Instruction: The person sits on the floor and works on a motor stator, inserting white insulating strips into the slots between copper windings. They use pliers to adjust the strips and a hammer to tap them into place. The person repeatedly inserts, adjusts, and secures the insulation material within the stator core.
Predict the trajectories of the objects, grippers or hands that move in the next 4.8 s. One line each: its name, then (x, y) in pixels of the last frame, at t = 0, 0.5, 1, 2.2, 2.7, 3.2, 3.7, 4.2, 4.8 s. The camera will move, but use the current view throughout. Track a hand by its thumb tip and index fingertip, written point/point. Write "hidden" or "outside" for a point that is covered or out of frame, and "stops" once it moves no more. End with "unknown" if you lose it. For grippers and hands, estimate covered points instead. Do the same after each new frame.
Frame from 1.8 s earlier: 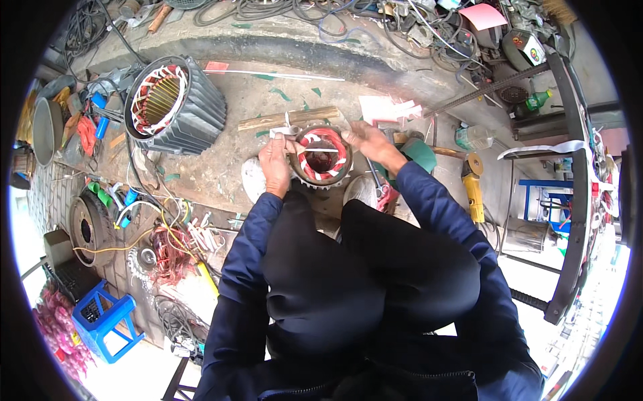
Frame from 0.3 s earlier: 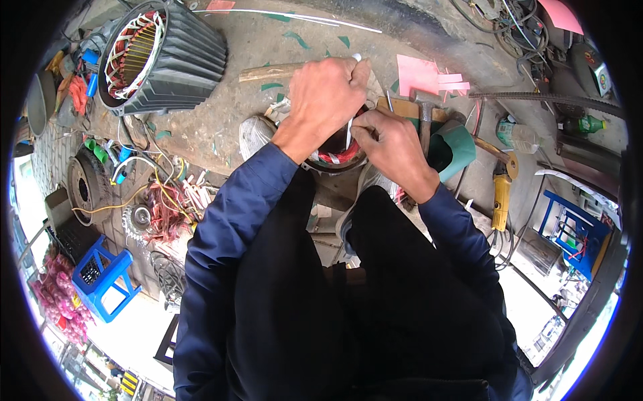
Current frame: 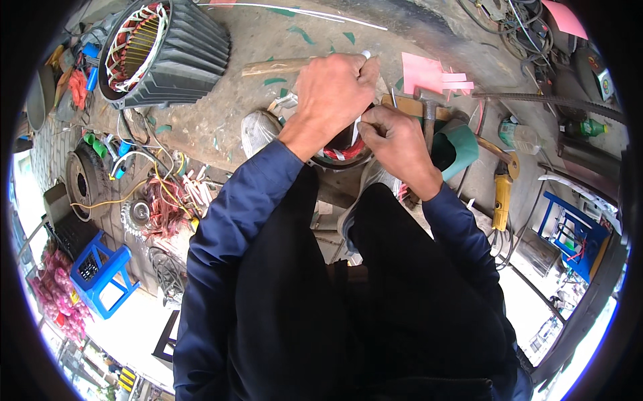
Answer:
white binding tape strip: (356, 128) (358, 119) (357, 122) (359, 124) (359, 123) (361, 118) (362, 117) (433, 149) (406, 179)
left hand: (379, 61)/(351, 81) (377, 92)/(369, 75) (365, 105)/(366, 70) (368, 94)/(355, 75) (344, 136)/(338, 126) (352, 137)/(348, 134) (353, 140)/(347, 139) (357, 149)/(355, 147) (344, 176)/(355, 160)
right hand: (365, 127)/(366, 124) (369, 129)/(368, 125) (367, 128)/(367, 125) (368, 125)/(365, 118) (371, 130)/(367, 126) (371, 130)/(363, 123) (359, 132)/(356, 128) (532, 137)/(527, 153) (464, 143)/(460, 139)

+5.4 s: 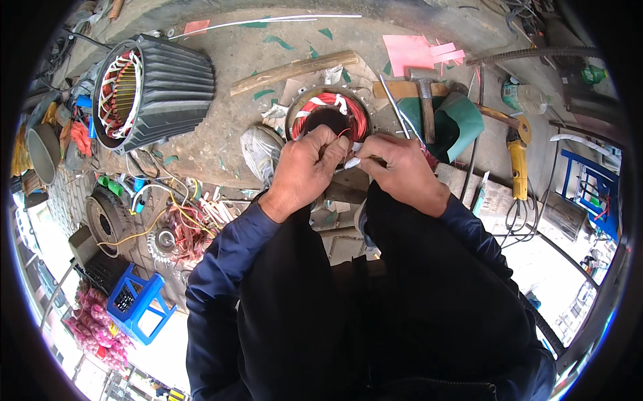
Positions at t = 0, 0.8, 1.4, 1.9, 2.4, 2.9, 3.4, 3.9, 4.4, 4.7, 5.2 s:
white binding tape strip: (354, 160) (366, 149) (369, 150) (358, 147) (360, 148) (384, 157) (360, 148) (359, 151) (389, 164) (378, 156) (373, 150)
thin copper wire lacing needle: (345, 132) (338, 132) (341, 135) (336, 130) (335, 129) (334, 127) (332, 125) (375, 175) (376, 155) (376, 144) (376, 128)
left hand: (344, 142)/(334, 150) (340, 142)/(333, 157) (344, 144)/(339, 151) (339, 141)/(335, 152) (339, 139)/(331, 148) (342, 141)/(334, 152) (343, 144)/(336, 150) (343, 141)/(334, 151) (351, 179)/(347, 165) (351, 194)/(352, 150) (351, 197)/(352, 159)
right hand: (364, 159)/(365, 156) (414, 126)/(411, 112) (457, 103)/(459, 90) (370, 152)/(370, 150) (369, 171)/(372, 171) (416, 160)/(420, 163) (359, 163)/(363, 162) (372, 178)/(375, 173) (429, 116)/(429, 119) (391, 103)/(394, 108) (375, 111)/(379, 113)

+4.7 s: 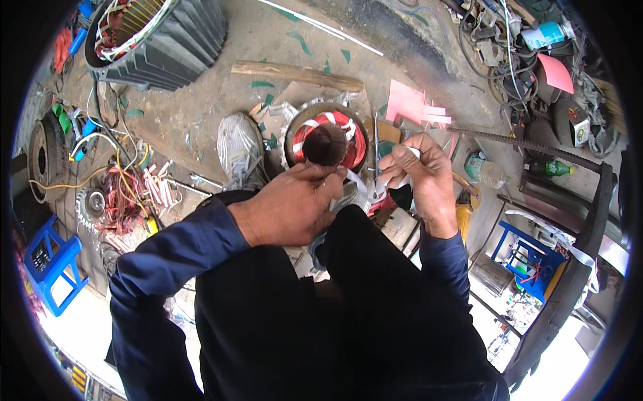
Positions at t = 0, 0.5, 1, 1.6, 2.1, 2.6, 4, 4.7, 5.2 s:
white binding tape strip: (368, 188) (364, 181) (359, 188) hidden hidden (309, 127) (393, 210) (395, 152) (403, 173)
small stator with red windings: (325, 142) (325, 142) (325, 142) (325, 142) (325, 142) (325, 142) (325, 142) (319, 140) (311, 133)
thin copper wire lacing needle: (372, 177) (372, 163) (361, 175) hidden hidden hidden hidden hidden hidden
left hand: (328, 216)/(346, 175) (326, 219)/(342, 183) (330, 222)/(342, 187) (330, 224)/(346, 187) (325, 225)/(341, 185) (324, 225)/(333, 193) (325, 159)/(322, 150) (303, 137)/(266, 99) (294, 119)/(299, 73)
right hand: (397, 146)/(396, 151) (378, 147)/(380, 149) (362, 170)/(369, 166) (340, 150)/(339, 146) (338, 113)/(337, 113) (335, 155)/(337, 147) (428, 195)/(423, 202) (452, 110)/(446, 116) (463, 153)/(452, 160)

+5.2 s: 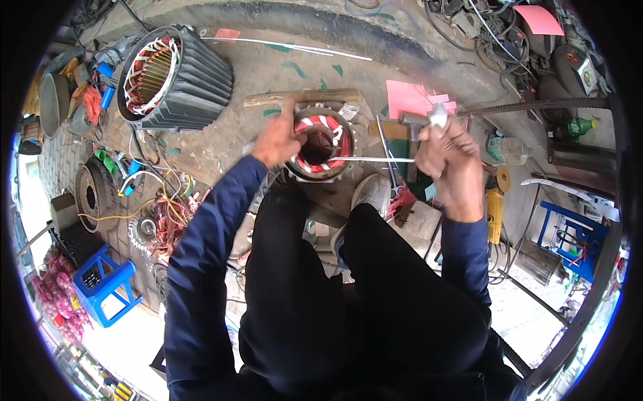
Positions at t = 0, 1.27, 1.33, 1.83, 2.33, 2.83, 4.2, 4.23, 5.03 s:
white binding tape strip: (380, 159) (316, 135) (316, 135) (316, 147) (318, 146) (321, 133) (389, 172) (390, 174) (330, 167)
left hand: (300, 135)/(295, 97) (318, 97)/(308, 98) (316, 96)/(307, 95) (317, 95)/(314, 86) (319, 96)/(317, 88) (317, 144)/(317, 140) (320, 181)/(327, 173) (320, 181)/(328, 173) (319, 157)/(312, 161)
right hand: (435, 127)/(425, 137) (370, 43)/(374, 44) (376, 58)/(380, 58) (323, 131)/(327, 129) (326, 131)/(328, 129) (329, 137)/(329, 138) (476, 141)/(469, 143) (473, 143)/(465, 143) (327, 178)/(332, 182)

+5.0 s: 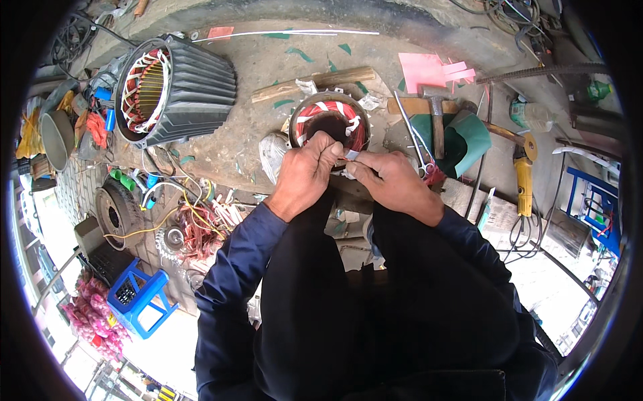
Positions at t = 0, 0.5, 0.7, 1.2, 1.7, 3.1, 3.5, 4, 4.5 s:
white binding tape strip: (353, 155) (366, 163) (351, 160) (365, 160) (382, 172) (368, 158) (369, 158) (343, 138) hidden
left hand: (340, 147)/(333, 151) (342, 149)/(331, 156) (341, 149)/(330, 156) (340, 144)/(330, 156) (348, 177)/(342, 168) (349, 191)/(343, 177) (349, 192)/(343, 180) (350, 194)/(343, 178) (351, 195)/(346, 175)
right hand: (351, 168)/(357, 171) (401, 150)/(405, 137) (349, 166)/(356, 154) (381, 187)/(380, 183) (426, 147)/(429, 147) (389, 132)/(389, 132) (383, 147)/(385, 147) (347, 136)/(346, 127) (335, 120)/(333, 118)

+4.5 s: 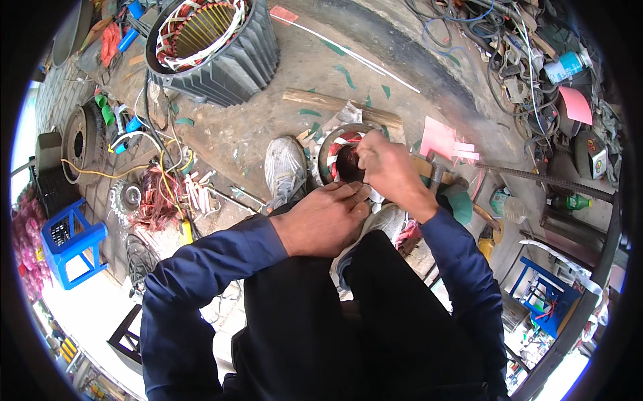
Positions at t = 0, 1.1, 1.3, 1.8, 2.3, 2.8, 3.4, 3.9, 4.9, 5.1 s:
white binding tape strip: hidden (392, 196) (398, 198) (408, 201) (414, 198) (402, 140) (366, 155) (366, 160) (365, 152) (369, 133)
left hand: (355, 228)/(358, 208) (358, 219)/(360, 201) (366, 191)/(366, 180) (367, 182)/(360, 174) (365, 187)/(360, 177) (380, 158)/(385, 150) (369, 127)/(360, 135) (368, 125)/(359, 133) (362, 172)/(358, 168) (364, 174)/(358, 170)
right hand: (366, 154)/(364, 152) (441, 185)/(427, 197) (433, 186)/(420, 197) (437, 188)/(426, 200) (452, 182)/(441, 183) (427, 115)/(408, 118) (395, 148)/(391, 148) (374, 164)/(377, 164) (379, 163)/(381, 164) (364, 150)/(371, 154)

